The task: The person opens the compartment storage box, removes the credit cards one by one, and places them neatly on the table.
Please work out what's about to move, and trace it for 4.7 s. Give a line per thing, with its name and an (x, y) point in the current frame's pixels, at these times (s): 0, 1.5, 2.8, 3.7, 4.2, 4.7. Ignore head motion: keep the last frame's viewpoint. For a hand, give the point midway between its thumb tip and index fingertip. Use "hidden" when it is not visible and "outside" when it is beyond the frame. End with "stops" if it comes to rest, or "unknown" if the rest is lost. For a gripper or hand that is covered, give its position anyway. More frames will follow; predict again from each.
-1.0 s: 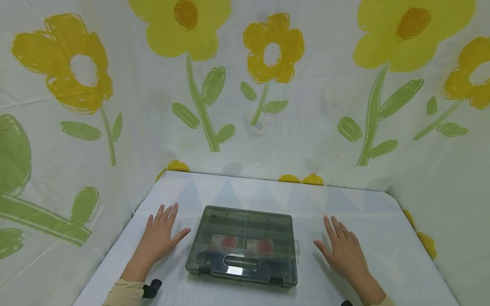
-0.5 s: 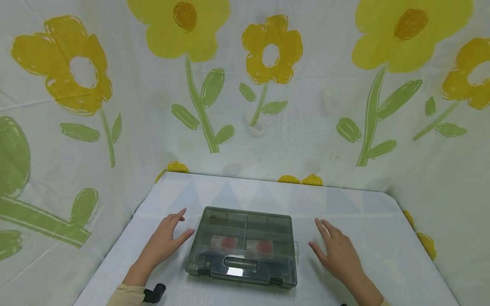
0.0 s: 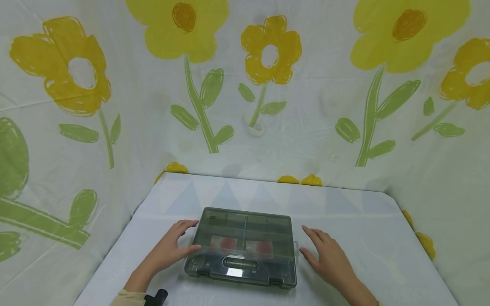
right hand: (301, 240) (274, 281) (273, 289) (273, 290) (272, 295) (269, 299)

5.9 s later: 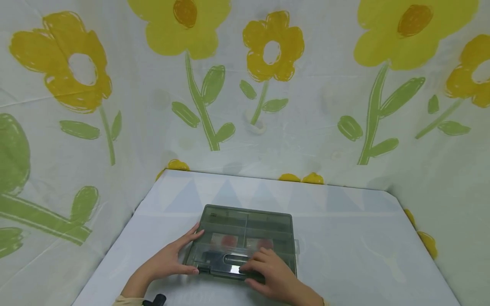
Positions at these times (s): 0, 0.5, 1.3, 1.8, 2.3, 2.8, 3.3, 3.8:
right hand: (241, 278) (213, 277) (199, 275) (200, 275) (199, 283) (198, 286) (202, 283) (227, 274)

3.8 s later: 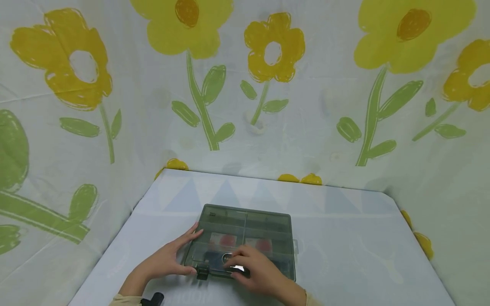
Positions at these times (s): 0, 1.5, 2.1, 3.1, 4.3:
right hand: (226, 273) (279, 265) (284, 269) (290, 258) (300, 208)

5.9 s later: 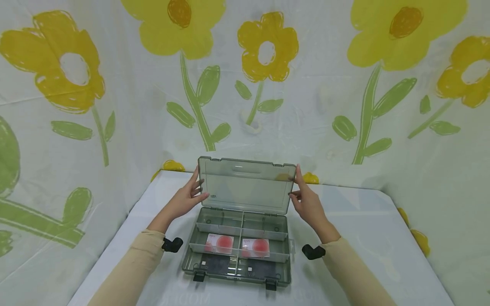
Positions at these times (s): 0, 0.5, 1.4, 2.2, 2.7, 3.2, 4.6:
left hand: (201, 180) (203, 190) (207, 199) (206, 200) (205, 202) (202, 209) (199, 233)
right hand: (292, 182) (288, 193) (284, 203) (282, 208) (283, 209) (285, 213) (271, 239)

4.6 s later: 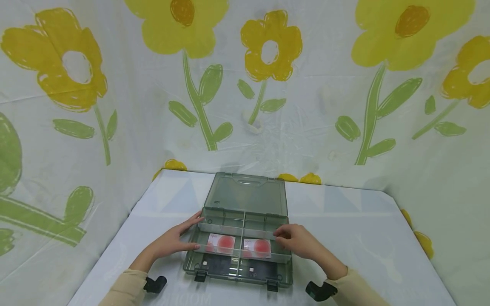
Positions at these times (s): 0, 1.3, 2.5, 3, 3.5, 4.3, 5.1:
white card with red circle: (257, 247) (255, 247) (252, 245) (260, 243) (276, 240) (308, 232) (309, 235)
right hand: (273, 240) (265, 245) (255, 239) (264, 238) (281, 235) (315, 228) (316, 234)

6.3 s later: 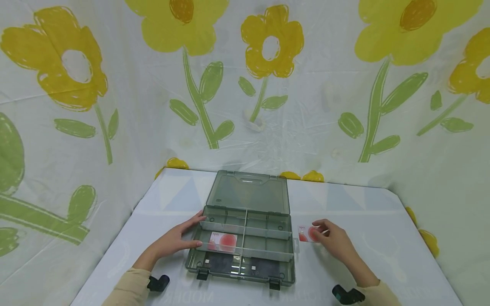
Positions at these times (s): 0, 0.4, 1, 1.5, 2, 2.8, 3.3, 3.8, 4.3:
black chip card: (265, 268) (265, 268) (265, 268) (265, 268) (260, 268) (256, 267) (255, 267) (255, 264) (250, 264)
right hand: (312, 230) (299, 236) (277, 261) (275, 267) (274, 273) (269, 270) (268, 267) (268, 261) (256, 256)

